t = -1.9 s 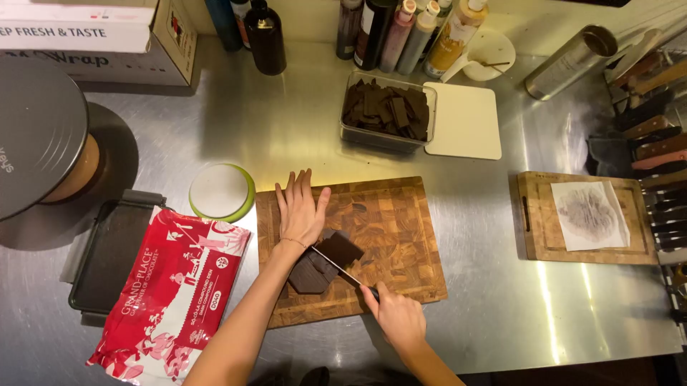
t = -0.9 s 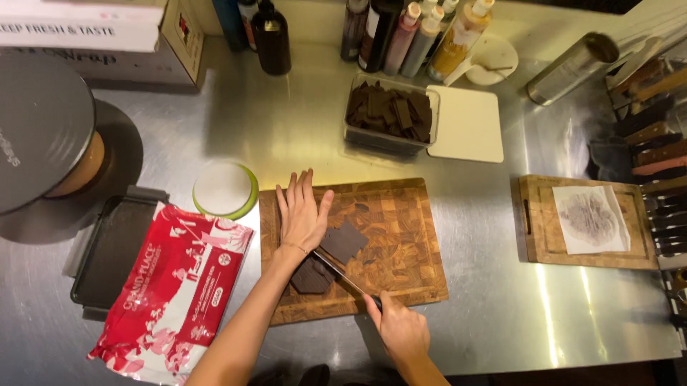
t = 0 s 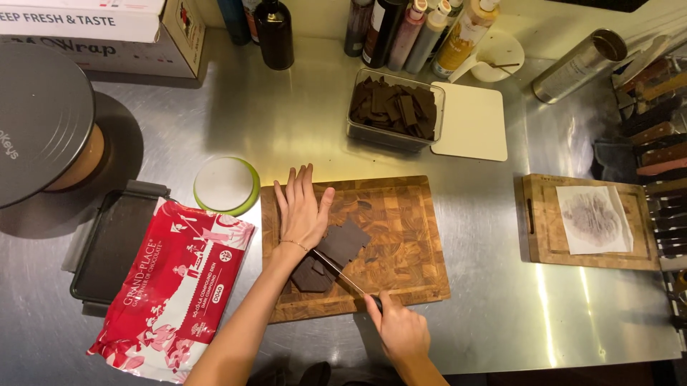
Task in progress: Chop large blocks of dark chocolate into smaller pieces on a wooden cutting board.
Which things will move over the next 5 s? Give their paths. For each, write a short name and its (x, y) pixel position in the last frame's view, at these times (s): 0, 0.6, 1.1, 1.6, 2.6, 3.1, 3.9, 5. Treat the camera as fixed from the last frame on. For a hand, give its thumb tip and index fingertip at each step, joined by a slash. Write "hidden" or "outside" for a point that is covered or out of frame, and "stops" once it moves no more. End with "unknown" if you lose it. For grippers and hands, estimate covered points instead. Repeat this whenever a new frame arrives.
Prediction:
large knife with black handle: (346, 278) (345, 273) (346, 280) (359, 277) (328, 262) (382, 231) (399, 246) (417, 225)
left hand: (332, 189)/(308, 165) (334, 190)/(310, 166) (330, 192)/(306, 167) (298, 209)/(285, 190) (257, 244)/(267, 227) (310, 197)/(319, 197) (394, 255)/(396, 222) (380, 81)/(366, 72)
right hand: (368, 300)/(386, 308) (365, 293)/(381, 299) (365, 300)/(384, 310) (377, 287)/(389, 307) (316, 298)/(342, 295) (399, 267)/(416, 257) (427, 273)/(441, 256) (426, 254)/(442, 247)

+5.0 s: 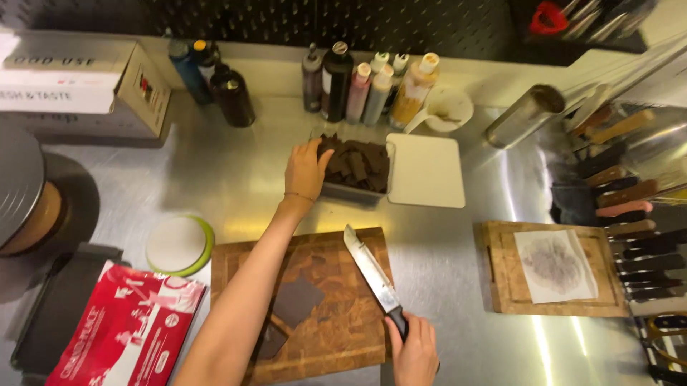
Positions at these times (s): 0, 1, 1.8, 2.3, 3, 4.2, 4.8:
large knife with black handle: (382, 289) (372, 299) (372, 299) (372, 299) (369, 299) (378, 304) (374, 313)
dark chocolate block: (269, 341) (269, 341) (269, 353) (286, 338) stops
bunch of dark chocolate slices: (297, 300) (297, 316) (349, 182) hidden hidden hidden hidden
left hand: (332, 156)/(321, 147) (295, 345)/(280, 297) (271, 377)/(252, 331) (292, 359)/(260, 315) (305, 177)/(301, 170) (297, 158)/(296, 155) (288, 265)/(284, 256)
right hand: (388, 323)/(404, 316) (289, 332)/(310, 292) (336, 197)/(346, 178) (363, 280)/(378, 279) (382, 339)/(393, 322) (390, 349)/(403, 333) (384, 357)/(396, 342)

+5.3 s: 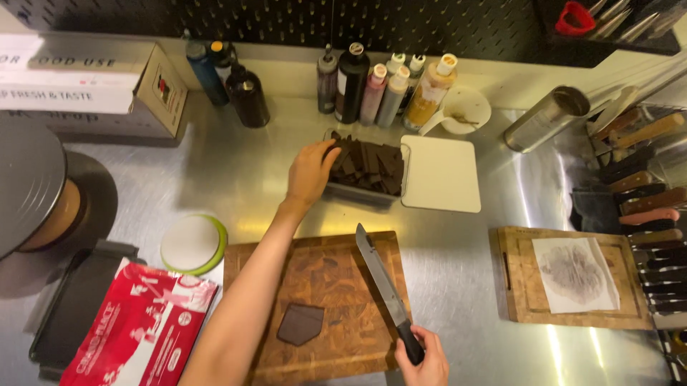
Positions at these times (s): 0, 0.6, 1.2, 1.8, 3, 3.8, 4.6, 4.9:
large knife with black handle: (391, 300) (353, 314) (347, 306) (347, 312) (346, 317) stops
dark chocolate block: (301, 324) (315, 321) (305, 317) stops
left hand: (336, 150)/(331, 141) (338, 346)/(303, 297) (319, 235)/(307, 218) (319, 237)/(304, 216) (321, 238)/(304, 214) (318, 241)/(301, 216) stops
right hand: (400, 343)/(414, 329) (378, 335)/(393, 340) (370, 323)/(392, 325) (373, 327)/(395, 329) (372, 333)/(392, 336) stops

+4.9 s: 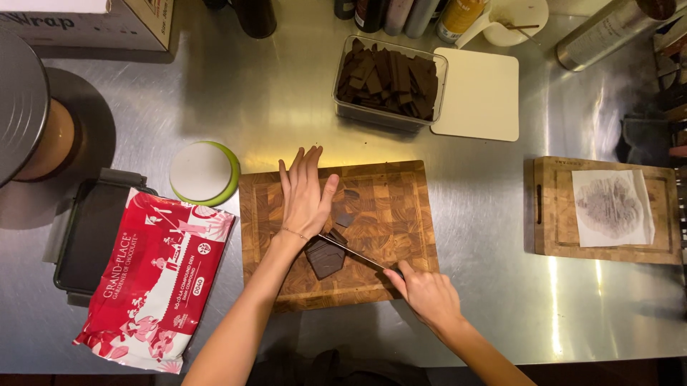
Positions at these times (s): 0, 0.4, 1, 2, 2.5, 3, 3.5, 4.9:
large knife with black handle: (362, 256) (362, 257) (360, 258) (357, 263) (374, 254) (360, 268) (359, 262) (354, 271)
left hand: (334, 176)/(316, 148) (333, 174)/(314, 146) (330, 178)/(315, 151) (330, 185)/(312, 157) (326, 258)/(309, 237) (305, 240)/(298, 233) (334, 184)/(321, 161) (333, 192)/(319, 157)
right hand: (389, 273)/(409, 277) (390, 274)/(406, 277) (385, 274)/(404, 274) (382, 279)/(404, 282) (403, 275)/(409, 278) (390, 292)/(411, 294) (383, 282)/(404, 283) (381, 291)/(401, 294)

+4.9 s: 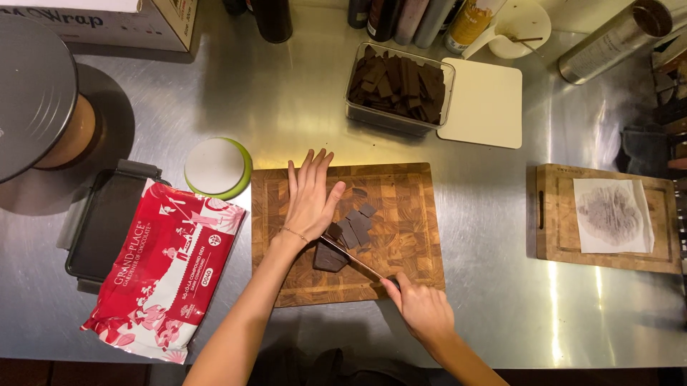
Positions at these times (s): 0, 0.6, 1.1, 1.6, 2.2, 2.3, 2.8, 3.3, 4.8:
left hand: (343, 184)/(330, 152) (339, 182)/(326, 149) (339, 186)/(326, 156) (333, 184)/(318, 150) (337, 184)/(323, 157) (339, 182)/(323, 155) (338, 186)/(320, 153) (336, 188)/(320, 157) (333, 187)/(310, 154)

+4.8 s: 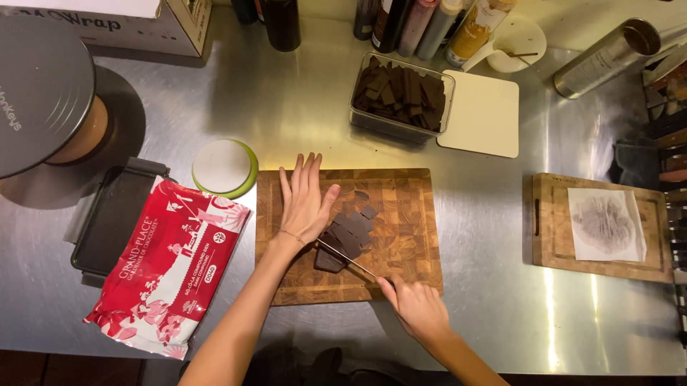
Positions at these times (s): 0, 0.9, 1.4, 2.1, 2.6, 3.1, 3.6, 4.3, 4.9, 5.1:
large knife with black handle: (356, 265) (357, 262) (355, 267) (362, 270) (365, 254) (356, 255) (353, 259) (350, 260) stops
dark chocolate block: (330, 259) (330, 259) (330, 259) (330, 259) (316, 247) (321, 253) (319, 259) stops
left hand: (338, 186)/(316, 155) (337, 185)/(315, 158) (333, 189)/(312, 158) (307, 209)/(296, 187) (337, 259)/(303, 241) (332, 254)/(298, 247) (331, 189)/(315, 168) (328, 187)/(312, 165) stops
right hand: (381, 283)/(396, 286) (379, 277)/(396, 287) (376, 284)/(396, 288) (384, 274)/(393, 305) (389, 279)/(406, 294) (381, 279)/(396, 281) (374, 276)/(393, 278) (366, 274)/(389, 278) stops

